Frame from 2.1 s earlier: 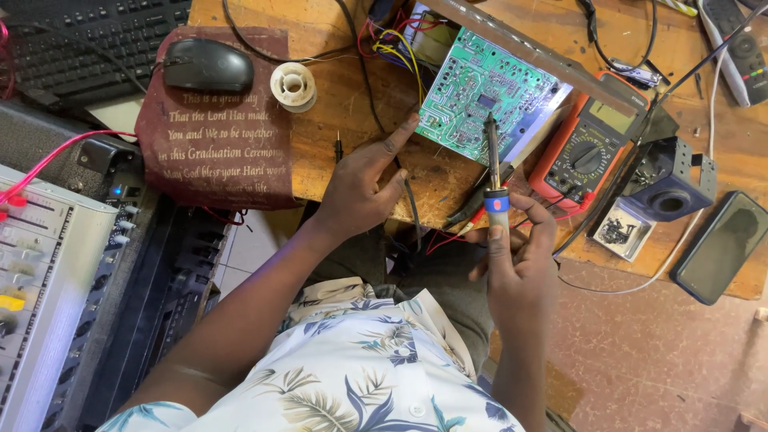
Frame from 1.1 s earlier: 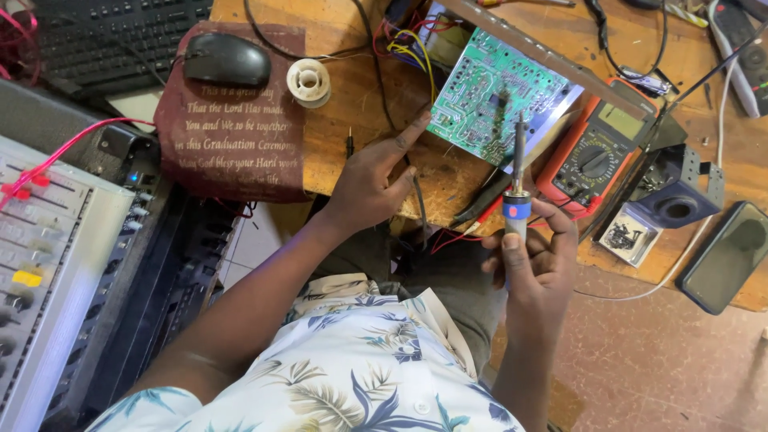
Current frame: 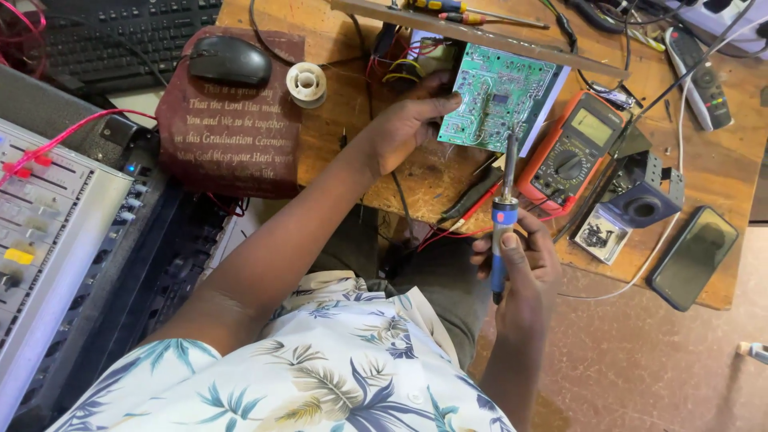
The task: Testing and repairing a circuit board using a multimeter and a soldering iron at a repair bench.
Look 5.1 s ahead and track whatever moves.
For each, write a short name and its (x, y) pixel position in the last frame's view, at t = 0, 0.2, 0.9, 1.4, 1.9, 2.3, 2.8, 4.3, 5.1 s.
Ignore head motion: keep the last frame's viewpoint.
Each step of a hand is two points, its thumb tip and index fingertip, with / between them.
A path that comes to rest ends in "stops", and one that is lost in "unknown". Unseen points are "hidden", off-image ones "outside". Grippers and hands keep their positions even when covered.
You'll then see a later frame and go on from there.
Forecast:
blue and grey soldering iron: (504, 216) (496, 213) (490, 174) stops
left hand: (458, 101)/(466, 79) (454, 105)/(461, 76) (452, 106)/(454, 78) (450, 107)/(455, 80) (455, 104)/(462, 76) (453, 104)/(458, 73) (452, 105)/(457, 74) (465, 88)/(477, 68) (468, 90)/(477, 69)
right hand: (505, 236)/(506, 215) (497, 231)/(500, 212) (485, 184)/(507, 161) (480, 181)/(500, 162) (481, 183)/(504, 160) stops

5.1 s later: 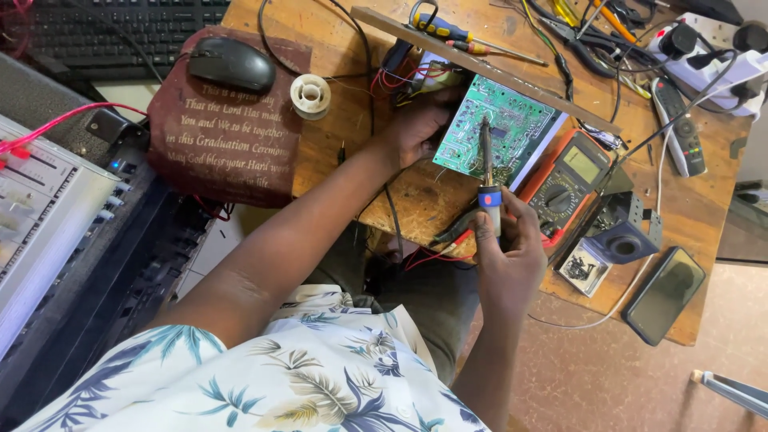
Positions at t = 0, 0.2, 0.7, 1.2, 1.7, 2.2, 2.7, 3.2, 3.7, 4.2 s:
blue and grey soldering iron: (490, 202) (489, 204) (487, 203) (489, 206) (484, 204) (482, 205) (484, 205) (524, 231) (621, 303) (622, 303)
left hand: (473, 120)/(482, 100) (471, 122)/(480, 102) (472, 119)/(477, 105) (471, 117)/(477, 104) (470, 118)/(477, 103) (472, 118)/(479, 104) (469, 120)/(478, 108) (469, 123)/(482, 102) (439, 127)/(452, 114) (362, 153)/(379, 148)
right hand: (482, 212)/(505, 190) (482, 214)/(504, 193) (483, 212)/(504, 192) (485, 215)/(505, 195) (479, 215)/(499, 194) (476, 214)/(489, 195) (478, 212)/(490, 193) (518, 243)/(539, 223) (610, 319)/(637, 302) (618, 320)/(636, 300)

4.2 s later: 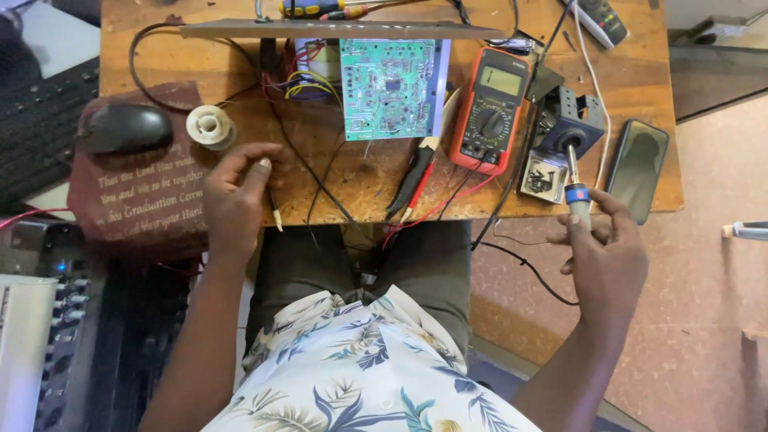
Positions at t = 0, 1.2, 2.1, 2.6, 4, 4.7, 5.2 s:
blue and grey soldering iron: (577, 199) (570, 173) stops
white solder spool: (211, 127) (211, 127) (203, 161) stops
black multimeter probe: (272, 204) (272, 204) (272, 204) (267, 195) (300, 247) (348, 281) (311, 263)
left hand: (267, 161)/(280, 150) (309, 205)/(327, 199) (202, 181)/(203, 157) (265, 230)/(276, 210) (330, 239)/(336, 229) (370, 282)/(379, 273) (345, 257)/(357, 245)
right hand: (577, 218)/(589, 191) (424, 195)/(406, 194) (425, 192)/(406, 181) (423, 191)/(406, 177) (412, 246)/(418, 244) (421, 235)/(418, 224) (402, 224)/(422, 215)

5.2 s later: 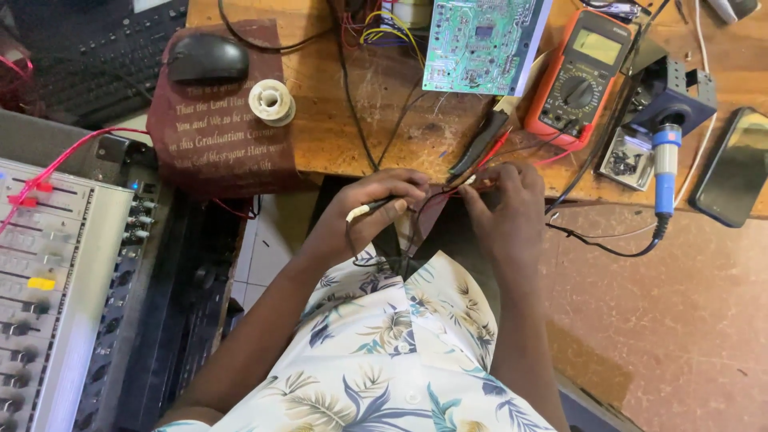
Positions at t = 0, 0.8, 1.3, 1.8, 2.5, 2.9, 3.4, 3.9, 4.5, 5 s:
black multimeter probe: (376, 205) (371, 201) (424, 120) (423, 127) (386, 104) (385, 105) (401, 104) stops
red multimeter probe: (491, 154) (507, 179) (513, 133) (525, 117) (514, 109) (501, 110) (490, 117) (489, 122) (494, 124) (497, 124)
left hand: (410, 204)/(424, 195) (396, 187)/(416, 175) (458, 118)/(468, 104) (449, 110)/(453, 100) (419, 81)/(413, 69) (420, 87)/(412, 76) (435, 96)/(432, 80) (440, 102)/(441, 92) stops
right hand: (464, 189)/(488, 181) (500, 199)/(499, 186) (498, 133)/(496, 131) (496, 97)/(511, 98) (493, 98)/(504, 89) (475, 103)/(487, 95) (467, 110)/(477, 101) (470, 113)/(475, 106) (469, 112)/(479, 100) (477, 111)/(485, 97)

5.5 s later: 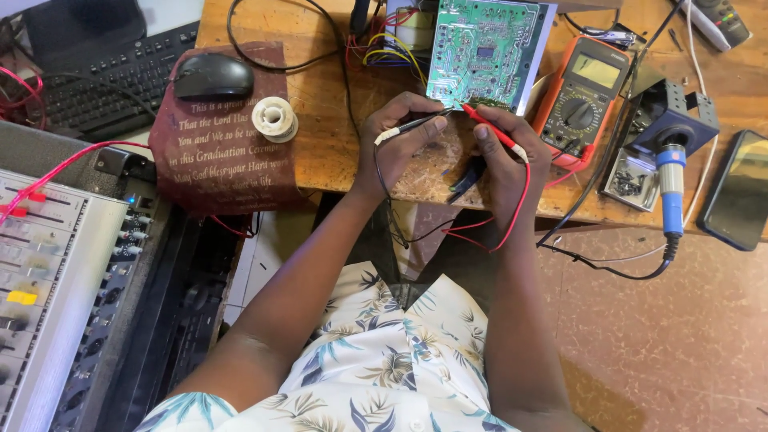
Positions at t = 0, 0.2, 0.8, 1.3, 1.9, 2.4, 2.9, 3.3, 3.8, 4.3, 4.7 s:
red multimeter probe: (494, 131) (494, 131) (494, 132) (493, 132) (534, 145) (530, 142) (536, 143) (539, 144) (537, 143) stops
right hand: (476, 126)/(482, 110) (476, 127)/(481, 111) (476, 127)/(480, 111) (476, 125)/(481, 108) (523, 129)/(520, 124) (517, 127)/(516, 123) (528, 126)/(526, 122) (534, 125)/(535, 122) (533, 124)/(532, 122) (535, 120)/(533, 119) (536, 118)/(534, 115)

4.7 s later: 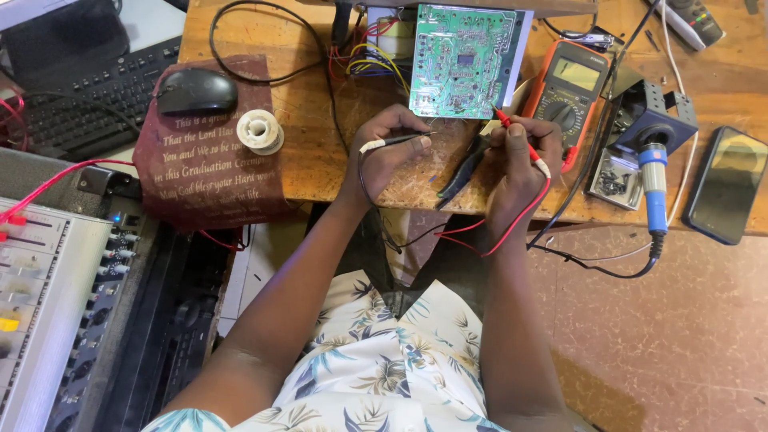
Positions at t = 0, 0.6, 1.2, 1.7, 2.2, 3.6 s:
right hand: (519, 122)/(517, 119) (514, 119)/(514, 116) (510, 121)/(511, 118) (508, 120)/(508, 118) (509, 120)/(510, 117) (506, 137)/(505, 135)

